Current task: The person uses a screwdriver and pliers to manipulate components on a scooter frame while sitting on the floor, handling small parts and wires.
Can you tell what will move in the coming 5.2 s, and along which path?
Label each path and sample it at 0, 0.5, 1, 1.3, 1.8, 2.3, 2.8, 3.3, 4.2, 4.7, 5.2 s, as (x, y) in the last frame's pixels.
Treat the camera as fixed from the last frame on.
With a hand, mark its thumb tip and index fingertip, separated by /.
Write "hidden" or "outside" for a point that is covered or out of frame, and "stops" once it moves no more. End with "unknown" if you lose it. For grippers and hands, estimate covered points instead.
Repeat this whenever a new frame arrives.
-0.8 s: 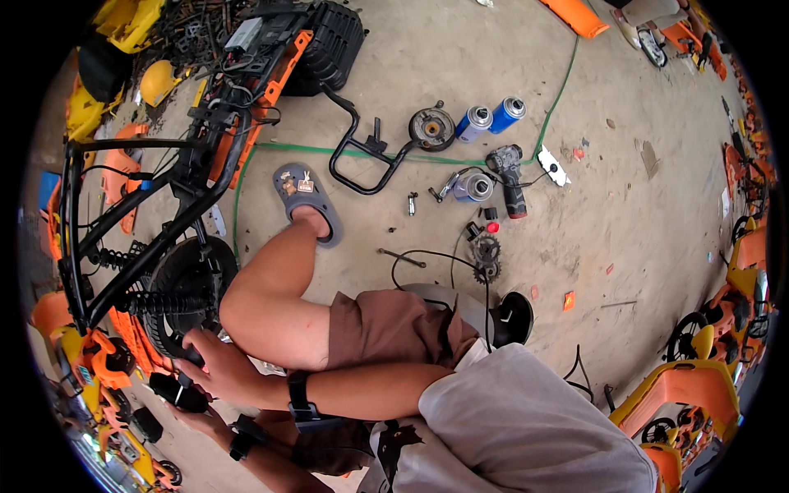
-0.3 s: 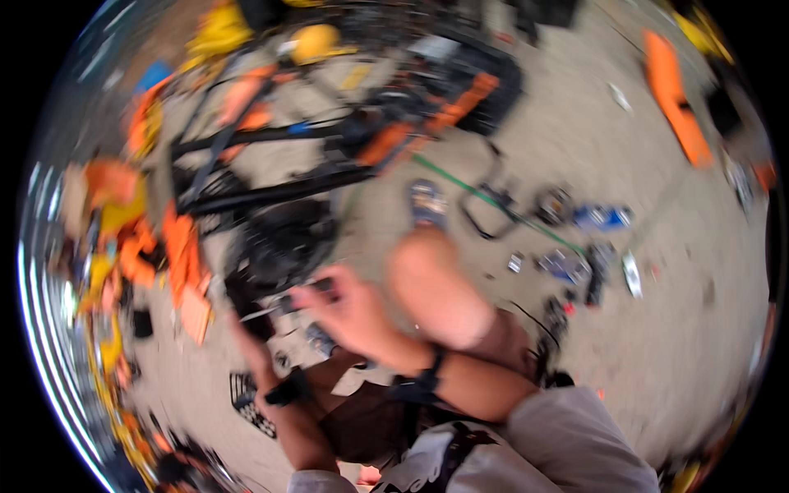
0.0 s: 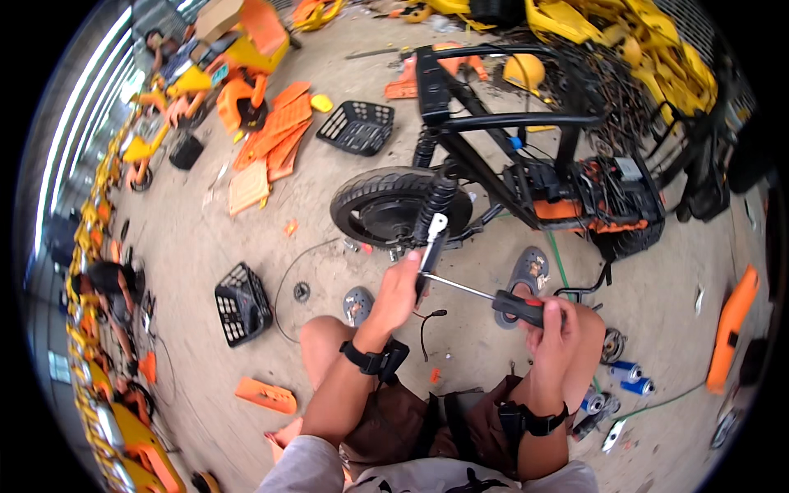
screwdriver with black and red handle: (496, 299) (503, 301) (481, 300) (472, 298) (462, 297) (540, 277) (574, 358) (577, 351) stops
black scooter light with white metal bracket and wire: (429, 253) (423, 246) (418, 247) (416, 252) (411, 268) (393, 258) (429, 302) hidden hidden (460, 347) (460, 347)
left hand: (408, 249)/(433, 274) (416, 244)/(432, 271) (400, 248)/(419, 258) (391, 245)/(409, 271) (383, 246)/(399, 272) (390, 247)/(393, 254) (420, 285)/(421, 294) (427, 340)/(426, 331) (433, 342)/(431, 334) (416, 214)/(422, 201) (328, 163)/(335, 147)
right hand: (545, 307)/(543, 301) (527, 321)/(535, 305) (514, 306)/(508, 305) (512, 306)/(502, 304) (506, 304)/(493, 307) (589, 314)/(567, 308) (579, 358)/(572, 359) (560, 363)/(566, 359) (516, 372)/(521, 371) (550, 359)/(549, 364) (539, 370)/(537, 371)

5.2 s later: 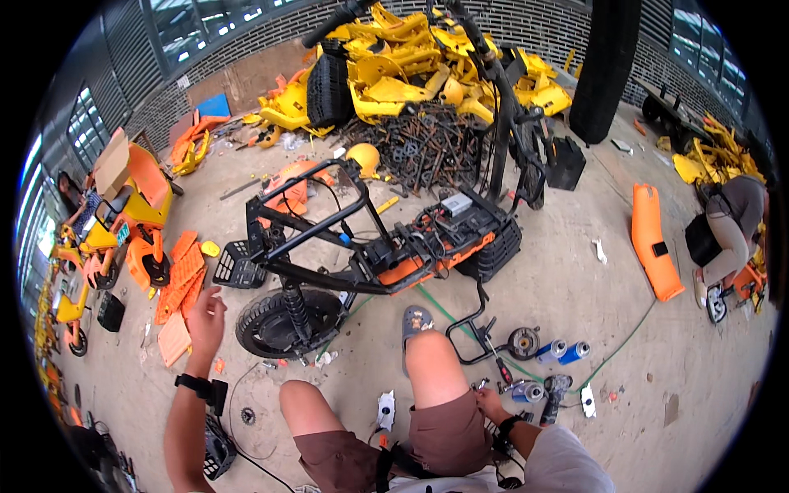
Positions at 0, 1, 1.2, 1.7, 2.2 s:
small metal socket bit: (478, 387) hidden hidden (417, 343) hidden
left hand: (218, 302)/(219, 290) (308, 242)/(292, 243) (316, 238)/(294, 242) (323, 245)/(302, 247) (316, 275)/(298, 236)
right hand: (472, 394)/(473, 396) (498, 394)/(494, 394) (501, 385)/(493, 384) (398, 314)/(384, 311) (335, 228)/(331, 218)

